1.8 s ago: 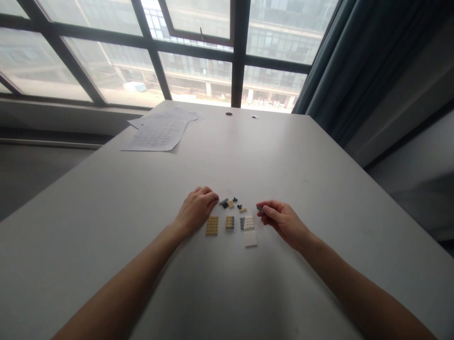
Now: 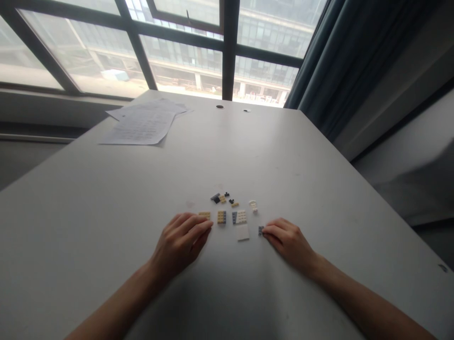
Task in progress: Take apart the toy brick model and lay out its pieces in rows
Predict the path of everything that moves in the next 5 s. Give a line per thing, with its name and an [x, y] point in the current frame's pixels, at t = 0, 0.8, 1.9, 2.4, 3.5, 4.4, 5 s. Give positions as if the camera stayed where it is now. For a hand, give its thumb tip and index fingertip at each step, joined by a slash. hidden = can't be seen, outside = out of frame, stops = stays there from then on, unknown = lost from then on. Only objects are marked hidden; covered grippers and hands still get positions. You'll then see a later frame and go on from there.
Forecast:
small gray brick: [262, 230] [258, 226] [259, 233] [225, 236] stops
small gray brick: [260, 230] [256, 226] [257, 233] [223, 236] stops
wide tan brick: [223, 199] [223, 199] [223, 199] [223, 199] [223, 199] [223, 198] [231, 182]
right hand: [266, 234]/[262, 236] [263, 231]/[254, 232] [264, 242]/[257, 242] [229, 244]/[227, 250] [230, 202]/[225, 195] [224, 202]/[223, 196] [235, 179]/[228, 186]

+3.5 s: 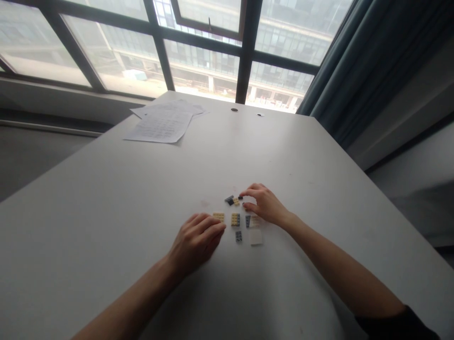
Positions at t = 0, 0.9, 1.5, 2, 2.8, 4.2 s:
wide tan brick: [236, 202] [237, 200] [249, 185] [231, 237] [220, 240] hidden
narrow tan brick: [249, 208] [249, 208] [249, 208] [249, 208] [249, 208] [225, 239]
left hand: [222, 232]/[227, 230] [219, 227]/[222, 226] [218, 228]/[223, 226] [218, 243]/[223, 238] [216, 256]/[224, 247] [219, 248]/[228, 240]
right hand: [244, 205]/[240, 197] [238, 204]/[237, 198] [253, 182]/[245, 189] [232, 243]/[232, 235] [252, 220]/[251, 212] [224, 242]/[224, 246]

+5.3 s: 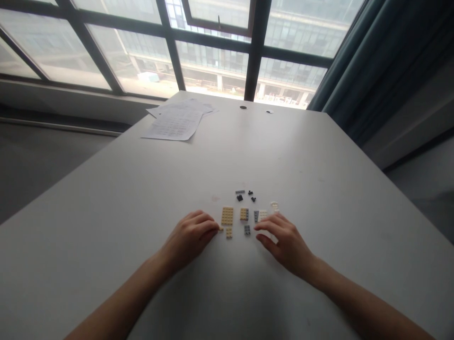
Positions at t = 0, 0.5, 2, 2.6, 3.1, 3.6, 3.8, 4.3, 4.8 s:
right hand: [258, 235]/[254, 232] [234, 248]/[229, 245] [241, 244]/[236, 233] [235, 249]/[228, 240] [235, 247]/[228, 241] [238, 245]/[232, 235] [253, 223]/[248, 215] [256, 200]/[250, 197] [251, 197]/[254, 197]

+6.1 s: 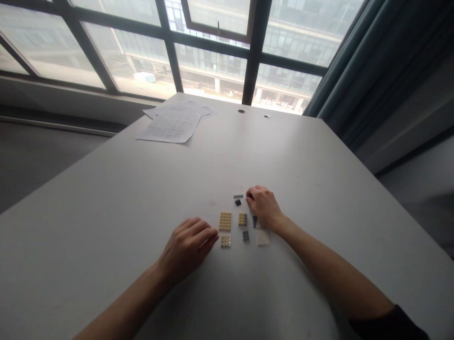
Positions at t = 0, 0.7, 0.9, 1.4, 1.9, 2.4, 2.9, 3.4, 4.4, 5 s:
small black piece: [248, 195] [244, 255] [241, 258] [243, 261] [244, 262] [244, 252] stops
left hand: [216, 236]/[218, 237] [222, 248]/[225, 249] [232, 263]/[238, 262] [238, 272]/[243, 267] [237, 270]/[242, 267] [238, 272]/[243, 266] [241, 283]/[243, 271] [241, 283]/[245, 268] [240, 277]/[246, 265] [227, 258]/[236, 255]
right hand: [247, 198]/[246, 198] [249, 259]/[242, 261] [246, 264]/[242, 269] [257, 263]/[251, 268] [253, 262]/[247, 264] [249, 258]/[244, 258] [252, 255]/[248, 254] [251, 256]/[248, 255] [252, 258]/[247, 257] [263, 213]/[258, 207]

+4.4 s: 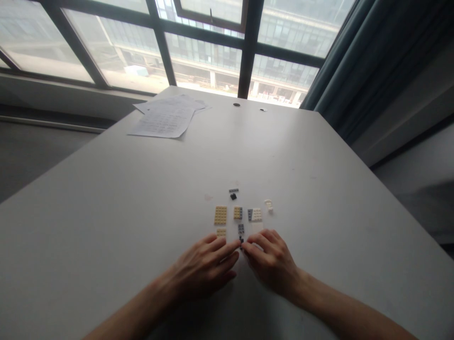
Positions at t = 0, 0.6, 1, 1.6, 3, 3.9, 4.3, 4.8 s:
black square brick: [233, 196] [233, 196] [232, 197] [249, 222] [248, 243] stops
long gray brick: [233, 191] [233, 191] [233, 191] [233, 191] [233, 191] [233, 190] [255, 201] [250, 202]
left hand: [235, 268]/[241, 257] [222, 250]/[230, 247] [211, 237]/[219, 234] [213, 239]/[222, 236] [215, 240]/[223, 237] [230, 189]/[230, 191] [249, 203]/[249, 203] [239, 211]/[238, 208]
right hand: [247, 249]/[242, 249] [258, 207]/[253, 201] [236, 197]/[229, 200] [252, 227]/[248, 222] [254, 245]/[252, 244] [279, 232]/[277, 230] [270, 213]/[269, 207] [253, 200]/[250, 201]

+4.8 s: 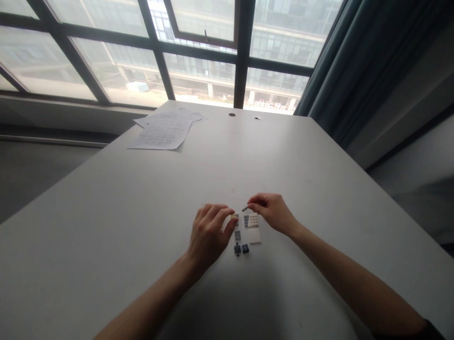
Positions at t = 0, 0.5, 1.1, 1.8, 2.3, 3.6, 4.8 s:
long gray brick: [246, 208] [243, 214] [242, 220] stops
left hand: [235, 218]/[235, 214] [232, 224]/[236, 222] [247, 240]/[246, 226] [236, 227]/[237, 213] [193, 197]/[194, 193] [195, 198]/[197, 195] [196, 198]/[198, 195]
right hand: [249, 206]/[247, 208] [243, 214]/[241, 218] [258, 227]/[253, 229] [269, 219]/[264, 216] [283, 215]/[279, 214] [273, 216]/[265, 210] [277, 211]/[270, 207]

